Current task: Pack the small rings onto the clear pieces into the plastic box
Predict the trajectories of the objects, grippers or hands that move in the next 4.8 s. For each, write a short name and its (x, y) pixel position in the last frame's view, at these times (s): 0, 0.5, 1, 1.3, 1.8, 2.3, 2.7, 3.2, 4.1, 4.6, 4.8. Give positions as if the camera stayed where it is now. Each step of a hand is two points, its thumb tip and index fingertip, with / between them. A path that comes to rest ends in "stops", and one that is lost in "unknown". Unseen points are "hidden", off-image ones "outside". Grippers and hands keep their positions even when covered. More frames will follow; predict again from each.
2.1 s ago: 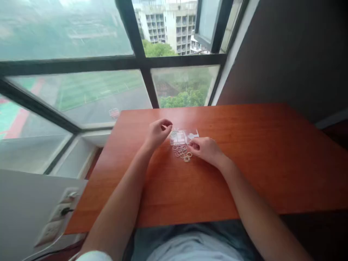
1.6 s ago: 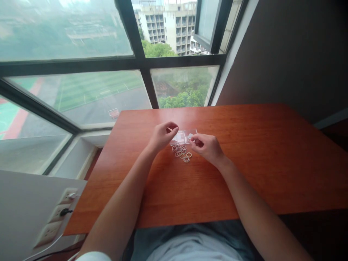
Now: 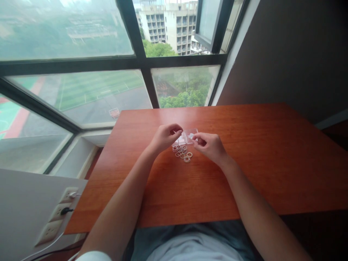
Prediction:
small white ring: (192, 138) (192, 139) (191, 137) (191, 136) (188, 132) (187, 132) (182, 129) (170, 123) hidden hidden hidden
left hand: (183, 132)/(183, 133) (195, 139)/(194, 142) (191, 136)/(191, 138) (193, 137)/(191, 136) (190, 131)/(188, 132) (189, 132)/(186, 132) (186, 128)/(181, 128) (171, 123)/(167, 124) (174, 126)/(171, 126) stops
right hand: (195, 142)/(193, 141) (194, 141)/(192, 140) (193, 141)/(190, 138) (193, 141)/(189, 135) (194, 142)/(187, 131) (195, 141)/(187, 132) (196, 138)/(191, 130) (195, 144)/(191, 142) (190, 152)/(186, 152) (190, 152)/(189, 153) (188, 153)/(186, 153)

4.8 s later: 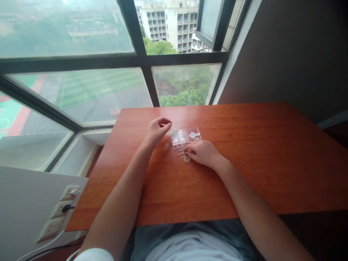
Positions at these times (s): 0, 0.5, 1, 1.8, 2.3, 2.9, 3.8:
small white ring: (185, 149) (190, 147) (191, 135) (192, 135) (175, 123) (173, 122) hidden
left hand: (173, 124)/(172, 124) (173, 125)/(172, 125) (175, 125)/(174, 125) (190, 137)/(192, 137) (175, 123)/(172, 124) (172, 123)/(170, 123) (173, 130)/(172, 128)
right hand: (188, 152)/(186, 152) (191, 147)/(192, 148) (191, 139)/(191, 140) (192, 137)/(191, 138) (195, 138)/(194, 138) (195, 141)/(192, 140) (194, 144)/(191, 143)

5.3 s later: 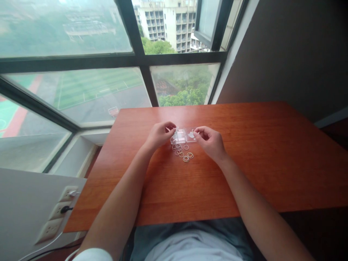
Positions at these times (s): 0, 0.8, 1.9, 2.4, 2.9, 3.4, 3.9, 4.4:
small white ring: (194, 131) (189, 132) (177, 129) hidden hidden hidden hidden hidden
left hand: (175, 130)/(176, 129) (185, 134)/(188, 131) (177, 127)/(177, 127) stops
right hand: (195, 134)/(194, 135) (192, 136)/(191, 137) (192, 141)/(190, 140) (190, 143)/(190, 143) (190, 150)/(187, 150) (190, 150)/(189, 151) (191, 149)/(189, 150) (193, 147)/(193, 149)

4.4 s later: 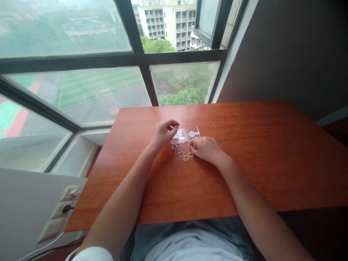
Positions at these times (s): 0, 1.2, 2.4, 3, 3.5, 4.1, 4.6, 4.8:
small white ring: (190, 145) (190, 146) (191, 148) (191, 148) (200, 153) (195, 152) (196, 133) (195, 133)
right hand: (193, 147)/(193, 148) (193, 145)/(193, 145) (194, 148)/(193, 148) (194, 148)/(192, 149) (201, 150)/(199, 151) (197, 149)/(199, 151) (198, 133)/(197, 133) (199, 133)/(197, 133)

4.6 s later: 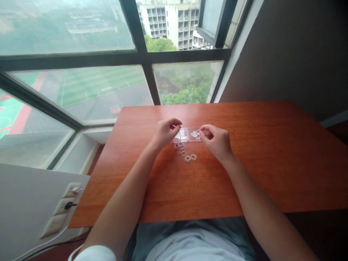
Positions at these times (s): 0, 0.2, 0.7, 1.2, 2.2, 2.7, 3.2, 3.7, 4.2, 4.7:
small white ring: (198, 132) (198, 132) (197, 133) (192, 130) hidden hidden hidden hidden hidden hidden
small white ring: hidden hidden hidden hidden hidden (182, 147) (187, 147) (189, 145) (191, 134) (194, 132)
left hand: (179, 127)/(182, 126) (183, 127)/(184, 127) (197, 133)/(196, 135) (189, 131)/(190, 132) (177, 123)/(178, 122) (177, 124)/(178, 123) (177, 124)/(179, 123) (178, 125)/(179, 124) (182, 126)/(182, 127) (199, 134)/(196, 135)
right hand: (201, 133)/(200, 132) (201, 133)/(200, 132) (200, 133)/(199, 133) (200, 134)/(198, 133) (193, 142)/(191, 142) (187, 149)/(182, 147) (191, 150)/(188, 149) (193, 149)/(191, 149) (195, 137)/(192, 136) (196, 137)/(192, 135)

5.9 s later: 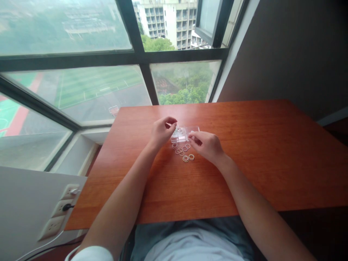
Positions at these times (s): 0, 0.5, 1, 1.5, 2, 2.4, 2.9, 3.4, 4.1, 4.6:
small white ring: (188, 146) (189, 146) (190, 146) (190, 146) (192, 147) (191, 148) (192, 133) (193, 133) (186, 129) (180, 124)
left hand: (176, 125)/(177, 123) (176, 125)/(177, 124) (177, 126)/(179, 125) (178, 126)/(179, 125) (178, 126)/(180, 125) (178, 126)/(180, 126) (182, 129)/(184, 128) (194, 135)/(193, 136) (185, 129)/(185, 131) (178, 125)/(178, 125)
right hand: (191, 140)/(188, 139) (192, 147)/(191, 148) (192, 145)/(191, 146) (193, 146)/(192, 147) (194, 145)/(193, 145) (194, 146)/(194, 148) (195, 136)/(194, 136) (196, 134)/(195, 135) (194, 135)/(193, 134) (193, 137)/(191, 136)

